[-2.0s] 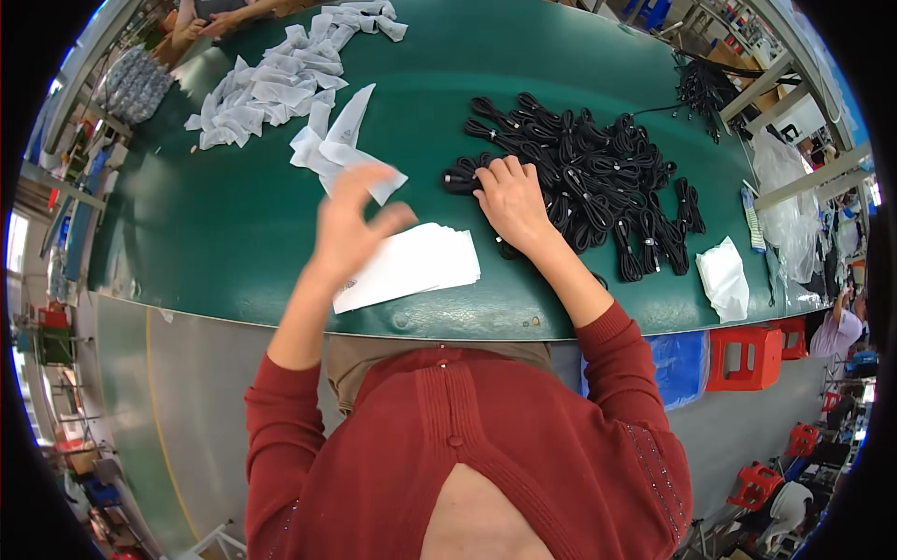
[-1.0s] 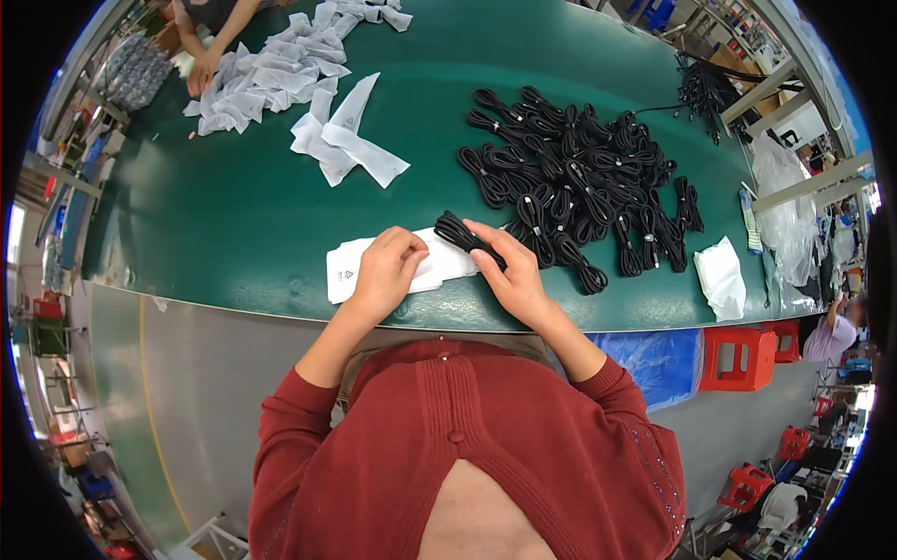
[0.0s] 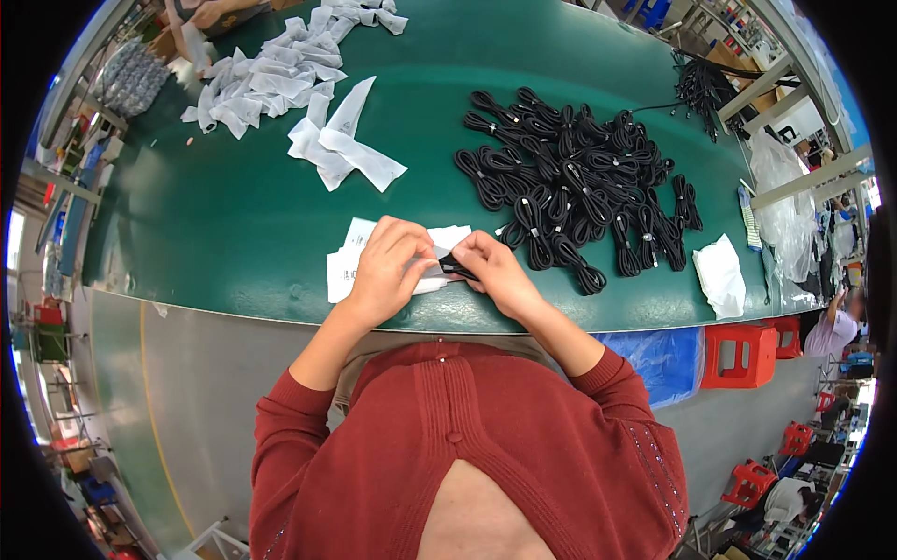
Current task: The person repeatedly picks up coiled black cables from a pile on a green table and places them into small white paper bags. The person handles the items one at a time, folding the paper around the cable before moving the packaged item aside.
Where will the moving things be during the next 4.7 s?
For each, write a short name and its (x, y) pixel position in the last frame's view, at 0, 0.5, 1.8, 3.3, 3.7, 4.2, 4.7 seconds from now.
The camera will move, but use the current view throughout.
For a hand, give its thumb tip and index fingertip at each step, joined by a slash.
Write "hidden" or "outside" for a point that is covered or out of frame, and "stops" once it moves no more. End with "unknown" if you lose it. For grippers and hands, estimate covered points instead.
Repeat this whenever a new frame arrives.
coiled black cable: (478, 179) (480, 175) (474, 253) hidden hidden hidden hidden
coiled black cable: hidden hidden (520, 215) (515, 213) (515, 225) (471, 253) (462, 283)
small white bag: (401, 255) (344, 149) (324, 168) stops
small white bag: hidden (401, 263) (392, 268) (348, 125) (347, 101) stops
left hand: (428, 259)/(422, 255) (302, 111)/(302, 105) (430, 261)/(424, 259) (308, 109)/(307, 102) (438, 277)/(434, 257) (424, 253)/(420, 251) (437, 272)/(436, 268)
right hand: (454, 256)/(449, 257) (482, 198)/(493, 179) (507, 253)/(500, 252) (493, 212)/(509, 201) (508, 222)/(518, 201) (483, 264)/(472, 244) (472, 256)/(476, 265)

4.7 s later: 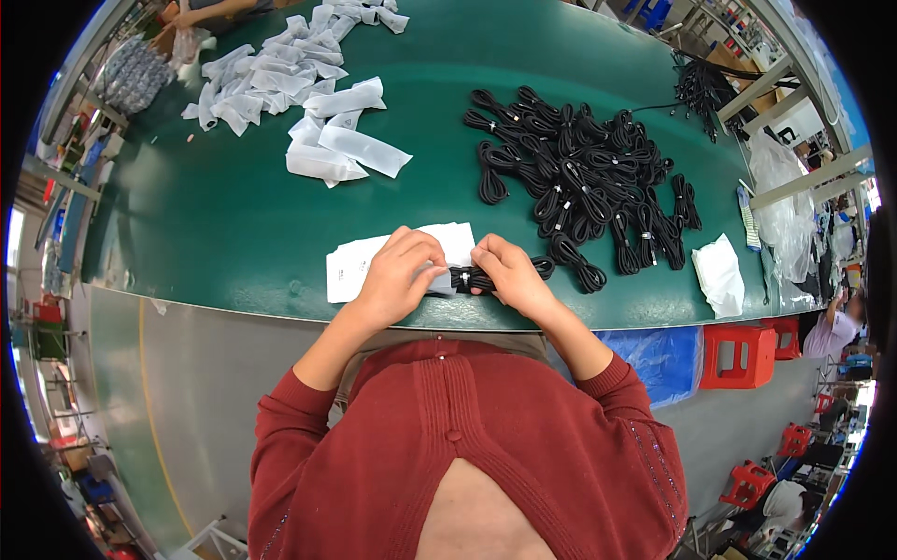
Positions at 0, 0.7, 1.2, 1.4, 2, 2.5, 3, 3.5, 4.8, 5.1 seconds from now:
coiled black cable: (461, 280) (367, 127) (358, 121) hidden hidden hidden hidden hidden hidden hidden
coiled black cable: (527, 269) (509, 264) (507, 269) (507, 265) (494, 248) (465, 249) (461, 276) hidden hidden hidden
coiled black cable: (489, 174) (489, 174) (489, 174) (489, 174) (489, 174) (489, 174) (489, 174) (489, 174) (456, 212) (474, 220)
small white bag: (397, 274) (341, 142) (354, 145) (344, 120) (314, 116) stops
small white bag: hidden (394, 264) (394, 264) (394, 264) (392, 264) (393, 262) (396, 274) (405, 219) (355, 155) (355, 155)
left hand: (437, 269)/(436, 265) (351, 119)/(352, 117) (341, 94)/(345, 96) (325, 75)/(334, 78) (423, 272)/(423, 251) (423, 259)/(417, 251) (423, 263)/(420, 258) (391, 194)/(387, 190) (423, 293)/(433, 232) (424, 273)/(419, 250)
right hand: (471, 253)/(476, 262) (506, 263)/(515, 239) (518, 283)/(507, 255) (511, 278)/(506, 252) (489, 264)/(496, 227) (469, 265)/(470, 224) (460, 283)/(453, 251) (459, 232)/(459, 193) (473, 220)/(474, 208) (497, 227)/(491, 218)

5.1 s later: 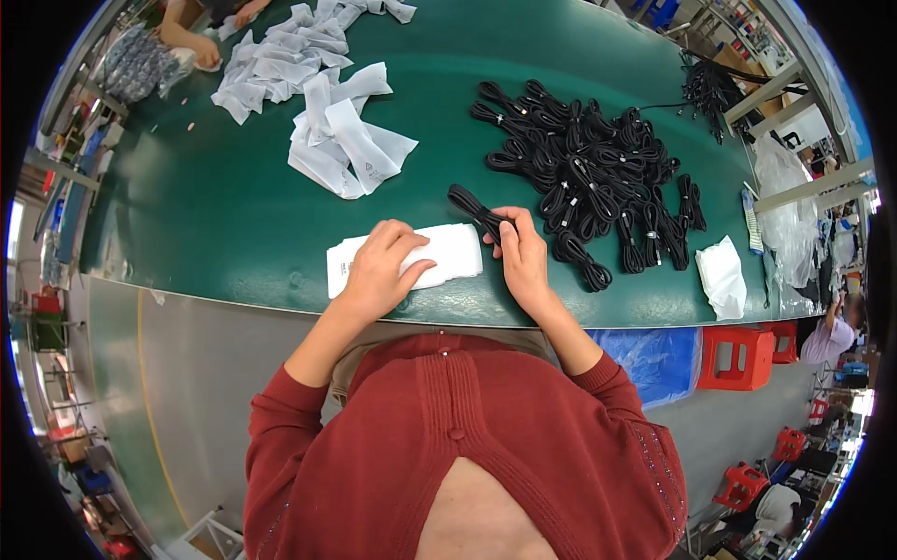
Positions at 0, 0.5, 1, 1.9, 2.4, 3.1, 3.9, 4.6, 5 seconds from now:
coiled black cable: (479, 214) (473, 257) (478, 258) (460, 246) hidden hidden hidden hidden hidden
coiled black cable: (582, 260) (582, 260) (582, 260) (582, 260) (577, 253) (480, 254) (464, 249) hidden hidden
small white bag: (398, 259) (395, 263) (395, 263) (407, 251) (365, 154) (386, 148) stops
small white bag: hidden hidden hidden hidden (400, 263) (394, 262) (415, 262) (395, 144) (374, 95)
left hand: (427, 266)/(423, 243) (425, 251)/(420, 249) (425, 256)/(424, 253) (430, 242)/(424, 238) (301, 120)/(306, 110) (432, 258)/(427, 252) (434, 244)/(427, 240) (350, 97)/(361, 100) (417, 241)/(418, 221)
right hand: (503, 222)/(496, 213) (501, 270)/(494, 254) (503, 269)/(498, 254) (462, 250)/(472, 232) (554, 235)/(565, 229) (483, 269)/(484, 240) (453, 258)/(468, 232) (484, 169)/(486, 132) (519, 170)/(519, 155)

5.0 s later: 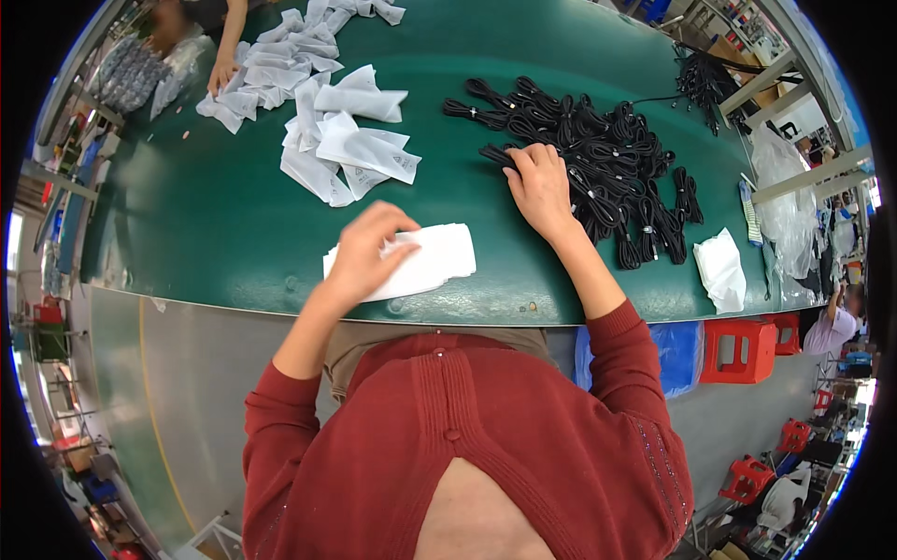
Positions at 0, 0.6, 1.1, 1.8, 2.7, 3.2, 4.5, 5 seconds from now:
coiled black cable: (510, 161) (469, 256) (466, 262) hidden hidden hidden hidden hidden
coiled black cable: hidden (520, 173) (520, 173) (516, 170) (467, 263) (458, 254) hidden hidden
small white bag: (399, 262) (392, 266) (415, 280) (328, 141) (328, 141) (328, 141) hidden hidden
small white bag: hidden hidden hidden (403, 266) (397, 268) (410, 270) (331, 149) (331, 149)
left hand: (410, 242)/(411, 222) (419, 257)/(417, 254) (430, 258)/(427, 254) (400, 213)/(400, 194) (426, 255)/(422, 254) (434, 253)/(430, 250) (430, 261)/(425, 256) (433, 261)/(429, 258)
right hand: (512, 167)/(511, 152) (484, 269)/(473, 241) (460, 267)/(457, 248) (517, 188)/(522, 167) (501, 266)/(475, 252) (460, 269)/(452, 238) (482, 260)/(485, 238) (484, 266)/(485, 242)

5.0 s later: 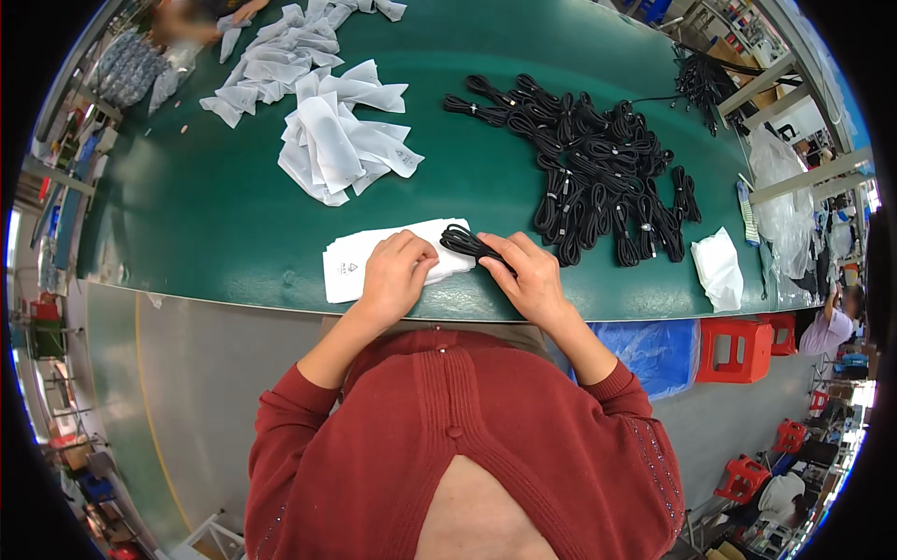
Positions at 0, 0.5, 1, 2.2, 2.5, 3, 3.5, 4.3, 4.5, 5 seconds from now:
coiled black cable: (474, 246) (464, 274) (451, 253) hidden hidden hidden hidden hidden hidden hidden
coiled black cable: (548, 202) (548, 202) (548, 202) (500, 217) (480, 245) (466, 267) (461, 267) hidden hidden hidden
coiled black cable: hidden hidden hidden (552, 209) (552, 209) (552, 209) (552, 209) (553, 203) (540, 209) (476, 247)
small white bag: (392, 260) (395, 268) (403, 260) (270, 178) stops
small white bag: hidden hidden hidden (393, 260) (392, 259) (390, 259) (404, 264) (318, 114) (333, 142) (333, 142)
left hand: (431, 257)/(427, 253) (436, 267)/(433, 263) (426, 239)/(421, 236) (433, 269)/(428, 251) (432, 252)/(427, 247) (420, 249)/(418, 246) (428, 249)/(423, 245) (267, 74)/(272, 71) (386, 196)/(389, 180) (421, 246)/(416, 243)
right hand: (483, 261)/(484, 238) (478, 258)/(478, 252) (450, 264)/(456, 241) (502, 237)/(519, 222) (484, 265)/(498, 241) (482, 280)/(475, 259) (458, 276)/(451, 247) (539, 228)/(551, 212) (545, 225)/(551, 204) (487, 260)/(486, 235)

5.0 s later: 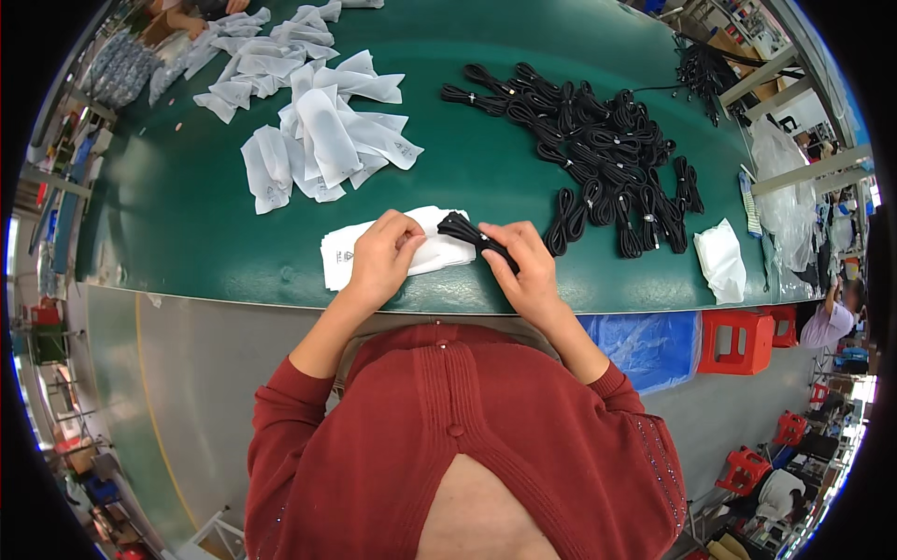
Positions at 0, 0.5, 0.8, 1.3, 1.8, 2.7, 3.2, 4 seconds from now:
coiled black cable: (476, 239) (462, 264) (460, 256) hidden hidden hidden hidden hidden
coiled black cable: (563, 223) (563, 223) (563, 223) (569, 218) (535, 214) (478, 232) (477, 245) (451, 237)
small white bag: (391, 248) (396, 258) (413, 250) (350, 128) (365, 103) stops
left hand: (420, 239)/(415, 236) (431, 250)/(429, 246) (430, 234)/(426, 229) (378, 157)/(351, 112) (397, 276)/(414, 209) (434, 245)/(431, 235) (424, 240)/(422, 236) (423, 213)/(419, 210)
right hand: (488, 253)/(487, 227) (475, 251)/(470, 244) (461, 259)/(449, 241) (545, 234)/(567, 208) (538, 230)/(542, 202) (496, 245)/(487, 216) (484, 259)/(479, 230) (460, 253)/(464, 219)

